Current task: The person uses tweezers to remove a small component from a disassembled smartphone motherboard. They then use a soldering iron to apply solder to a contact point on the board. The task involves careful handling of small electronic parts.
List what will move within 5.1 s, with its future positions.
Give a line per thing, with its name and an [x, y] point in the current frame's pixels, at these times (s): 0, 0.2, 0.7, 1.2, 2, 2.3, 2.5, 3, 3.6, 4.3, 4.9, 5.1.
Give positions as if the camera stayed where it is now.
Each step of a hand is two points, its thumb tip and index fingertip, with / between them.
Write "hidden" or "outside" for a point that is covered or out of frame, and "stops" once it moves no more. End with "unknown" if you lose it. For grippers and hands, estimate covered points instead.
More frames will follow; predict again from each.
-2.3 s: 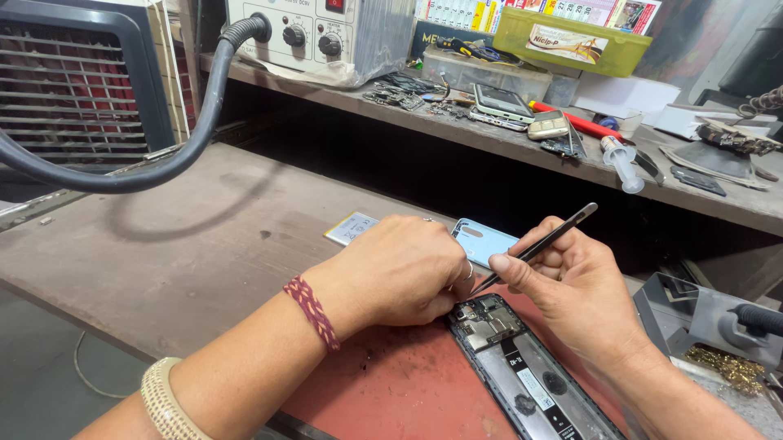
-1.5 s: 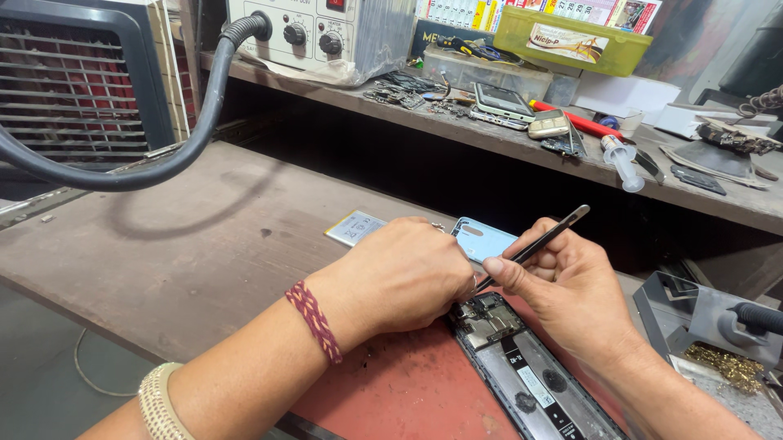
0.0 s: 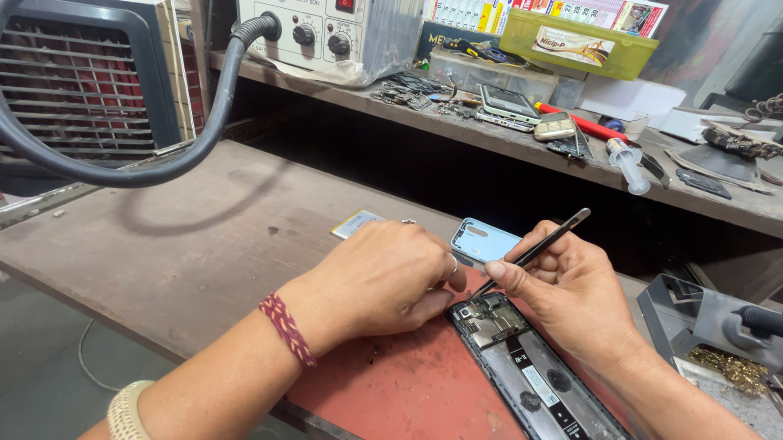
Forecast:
black tweezers: [532, 253] [534, 251] [534, 251] [546, 248] [556, 243] [553, 245] [552, 247] [549, 247] [552, 245] [557, 254] stops
left hand: [446, 300]/[451, 293] [466, 290]/[463, 281] [464, 300]/[462, 295] [458, 303]/[456, 296] [467, 307]/[475, 301] [468, 307]/[473, 309] [471, 310]/[474, 312] [476, 310]/[477, 314] [486, 312]/[488, 311] [492, 297]/[489, 291] stops
right hand: [496, 266]/[512, 265] [496, 266]/[512, 264] [496, 267]/[512, 265] [512, 258]/[527, 257] [520, 254]/[537, 252] [517, 259]/[534, 256] [516, 261]/[533, 257] [513, 261]/[532, 260] [513, 261]/[531, 260] [528, 257]/[543, 260] [526, 265]/[543, 262] [524, 267]/[541, 265]

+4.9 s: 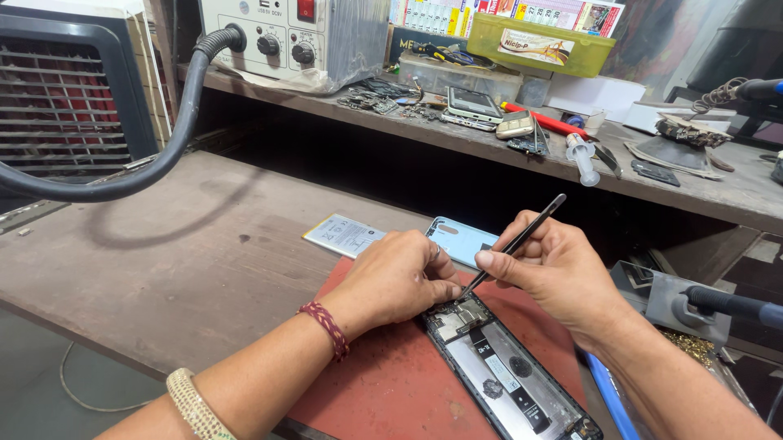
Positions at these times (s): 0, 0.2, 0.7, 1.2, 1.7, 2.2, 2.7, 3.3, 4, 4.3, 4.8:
left hand: [456, 294]/[450, 284] [451, 294]/[447, 284] [438, 293]/[445, 292] [449, 287]/[448, 298] [447, 290]/[455, 293] [433, 281]/[427, 285] [425, 288]/[444, 299] [416, 285]/[438, 274] [416, 298]/[442, 300] stops

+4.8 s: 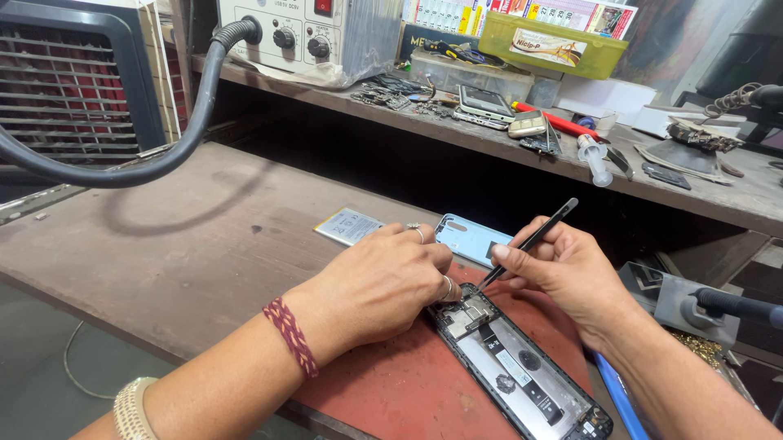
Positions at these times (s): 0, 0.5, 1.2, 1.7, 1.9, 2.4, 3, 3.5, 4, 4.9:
black tweezers: [527, 244] [533, 242] [538, 238] [538, 238] [539, 237] [537, 238] [551, 227] [572, 221] [573, 221] [516, 245]
opened smartphone chassis: [509, 363] [509, 363] [509, 363] [509, 363] [509, 363] [509, 363] [509, 363] [512, 364] [521, 362] [496, 347]
left hand: [429, 294]/[454, 298] [430, 289]/[446, 283] [456, 268]/[469, 268] [445, 283]/[470, 284] [445, 281]/[470, 283] [445, 283]/[467, 281] [447, 311]/[482, 270] [427, 338]/[494, 282] [433, 339]/[477, 279] [452, 206]/[459, 192]
right hand: [502, 251]/[514, 251] [509, 244]/[522, 244] [512, 245]/[522, 244] [512, 244]/[523, 245] [511, 244]/[522, 244] [509, 244]/[520, 245] [521, 234]/[535, 235] [547, 223]/[556, 223] [546, 224]/[557, 223] [494, 266]/[511, 253]

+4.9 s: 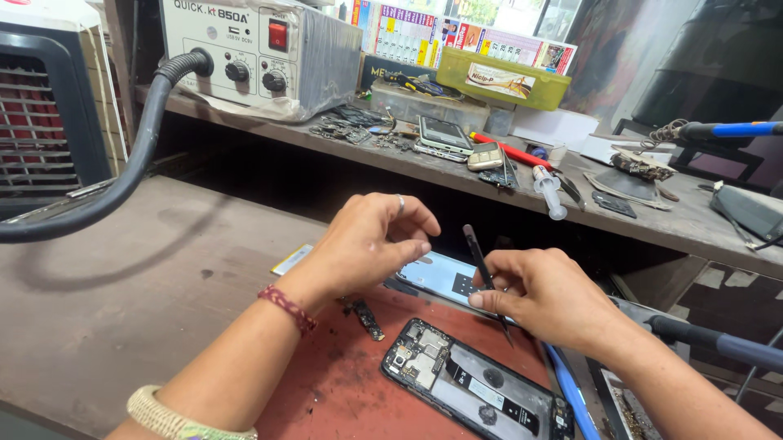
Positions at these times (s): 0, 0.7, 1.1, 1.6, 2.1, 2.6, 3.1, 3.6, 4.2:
black tweezers: [487, 281] [449, 264] [419, 246] [401, 257] [403, 255] [392, 261] [411, 249] [481, 239] [566, 294]
small narrow circuit board: [366, 319] [366, 319] [366, 319] [366, 319] [366, 319] [364, 323] [381, 310] [444, 302] [525, 334]
left hand: [425, 245]/[431, 230] [378, 278]/[377, 266] [355, 266]/[371, 255] [354, 262]/[369, 254] [348, 260]/[368, 255] [360, 262]/[368, 254] [383, 260]/[378, 258] [422, 300]/[425, 294] [498, 338]/[492, 335]
right hand: [468, 303]/[483, 289] [434, 285]/[447, 273] [401, 247]/[412, 248] [383, 253]/[395, 258] [384, 252]/[397, 262] [375, 256]/[386, 266] [393, 245]/[402, 252] [462, 235]/[470, 240] [544, 298]/[546, 303]

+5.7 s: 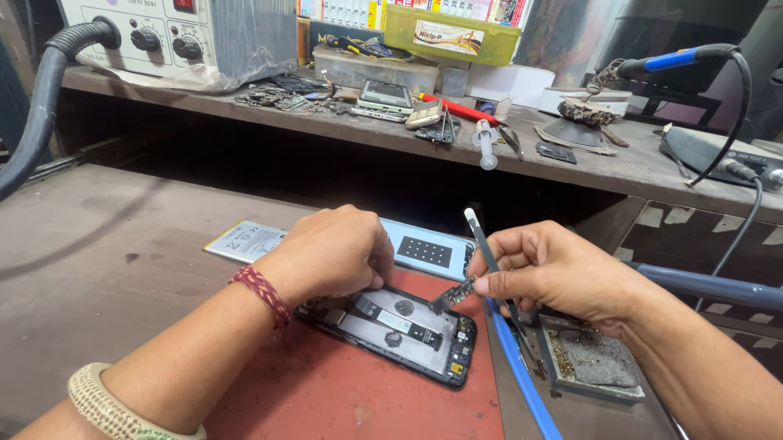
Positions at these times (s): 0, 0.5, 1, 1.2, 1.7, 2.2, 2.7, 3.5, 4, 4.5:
black tweezers: [493, 269] [479, 296] [478, 293] [479, 291] [480, 290] [479, 283] [488, 282] [491, 292] stops
small narrow circuit board: [455, 296] [447, 328] [442, 324] [441, 321] [440, 320] [445, 313] [450, 293] [461, 280] [459, 317] [458, 317]
left hand: [372, 284]/[380, 277] [363, 277]/[375, 275] [409, 266]/[413, 258] [398, 232]/[402, 229] [426, 299]/[424, 285] [443, 321]/[428, 303] [448, 307]/[439, 303] [446, 294]/[447, 285] [440, 325]/[449, 302] [444, 302]/[451, 289]
right hand: [473, 286]/[476, 283] [460, 314]/[458, 313] [460, 304]/[454, 300] [458, 303]/[454, 298] [457, 303]/[456, 299] [460, 297]/[453, 293] [468, 286]/[458, 283] [475, 280]/[465, 287] [465, 293]/[464, 287] [464, 289]/[464, 284]

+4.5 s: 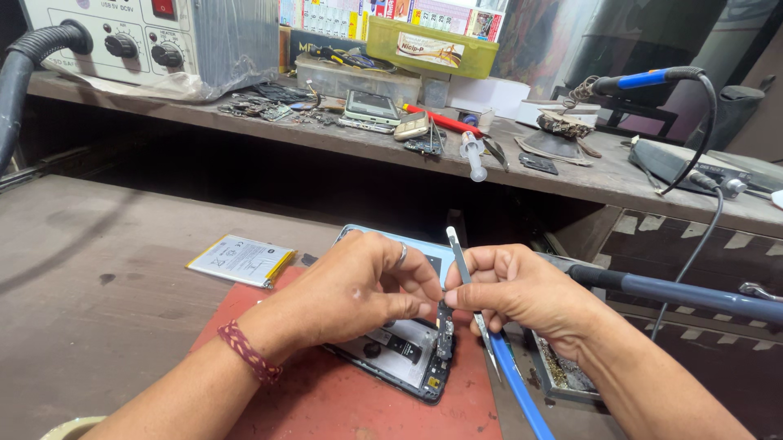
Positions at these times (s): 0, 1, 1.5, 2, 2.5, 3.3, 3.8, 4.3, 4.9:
black tweezers: [472, 299] [474, 294] [469, 297] [469, 295] [466, 293] [467, 288] [468, 286] [472, 281] [475, 280]
small narrow circuit board: [444, 328] [442, 350] [439, 354] [441, 358] [443, 354] [444, 352] [443, 351] [443, 339] [446, 339]
left hand: [431, 313]/[437, 300] [435, 330]/[445, 317] [435, 340]/[445, 329] [435, 379]/[450, 337] [437, 379]/[453, 338] [435, 371]/[447, 338] [432, 366]/[441, 336] [436, 333]/[445, 314] [437, 342]/[447, 327]
right hand: [449, 299]/[449, 293] [453, 294]/[452, 285] [452, 299]/[449, 294] [448, 296]/[450, 292] [449, 294]/[450, 292] [448, 289]/[449, 287] [449, 287]/[450, 286] [453, 280]/[456, 278] [454, 279]/[457, 277]

